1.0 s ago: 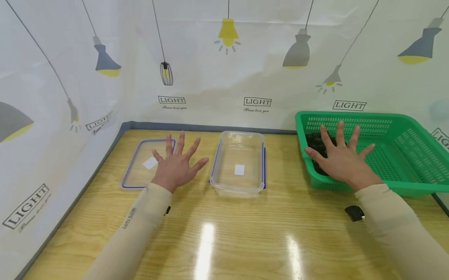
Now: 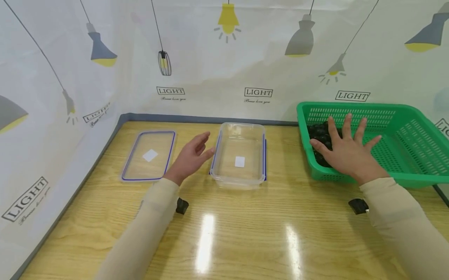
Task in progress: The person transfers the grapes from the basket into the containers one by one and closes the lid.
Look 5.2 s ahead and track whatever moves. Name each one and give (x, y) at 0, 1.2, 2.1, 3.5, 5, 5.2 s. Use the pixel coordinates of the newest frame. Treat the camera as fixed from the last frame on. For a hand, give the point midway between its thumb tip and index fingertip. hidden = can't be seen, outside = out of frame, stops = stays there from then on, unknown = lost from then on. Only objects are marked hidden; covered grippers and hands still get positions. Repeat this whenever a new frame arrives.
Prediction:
bunch of black grapes: (321, 158) (321, 158) (325, 155) (325, 125) (239, 137) (239, 139)
left hand: (214, 140) (218, 148) stops

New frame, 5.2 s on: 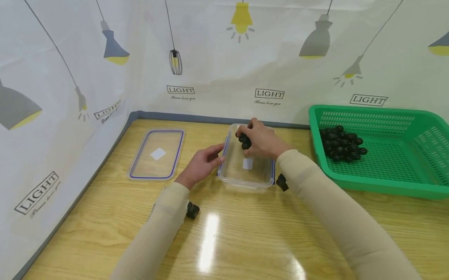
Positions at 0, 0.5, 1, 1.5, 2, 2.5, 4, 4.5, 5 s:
bunch of black grapes: (248, 141) (246, 140) (247, 142) (249, 142) (257, 146) stops
right hand: (241, 144) (239, 146) (238, 147) (238, 146) (289, 101) (338, 128) (319, 143) (321, 138) (324, 136)

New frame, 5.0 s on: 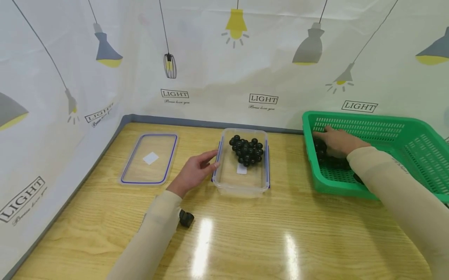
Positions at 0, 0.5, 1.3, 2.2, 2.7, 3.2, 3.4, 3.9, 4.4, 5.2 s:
bunch of black grapes: (329, 150) (336, 147) (337, 125) (247, 141) (240, 161) (237, 170) stops
right hand: (317, 141) (323, 138) (325, 115) (246, 134) (234, 151) (232, 160) (233, 162) (235, 162) (231, 173) (230, 169)

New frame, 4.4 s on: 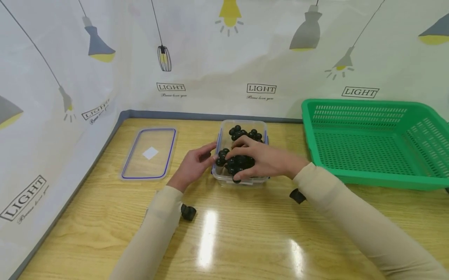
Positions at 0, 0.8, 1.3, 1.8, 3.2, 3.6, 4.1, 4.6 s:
left hand: (219, 149) (220, 149) (219, 149) (219, 149) (189, 135) (134, 129) (129, 141) (133, 143)
right hand: (230, 166) (229, 162) (227, 163) (227, 165) (213, 132) (183, 126) (178, 140) (177, 139)

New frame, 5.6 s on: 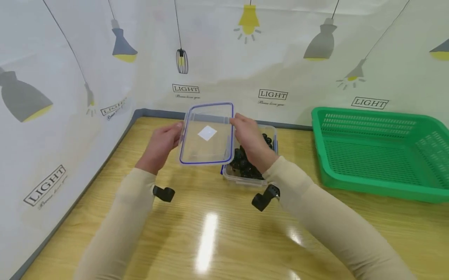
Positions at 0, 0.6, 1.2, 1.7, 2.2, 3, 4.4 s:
clear lid with blue rim: (208, 134) (252, 143) (256, 148) (259, 134) (262, 122) (265, 106) (260, 136)
left hand: (188, 125) (229, 128) (233, 130) (232, 120) (231, 111) (227, 109) (230, 129)
right hand: (233, 119) (281, 127) (288, 136) (296, 122) (298, 116) (301, 113) (287, 132)

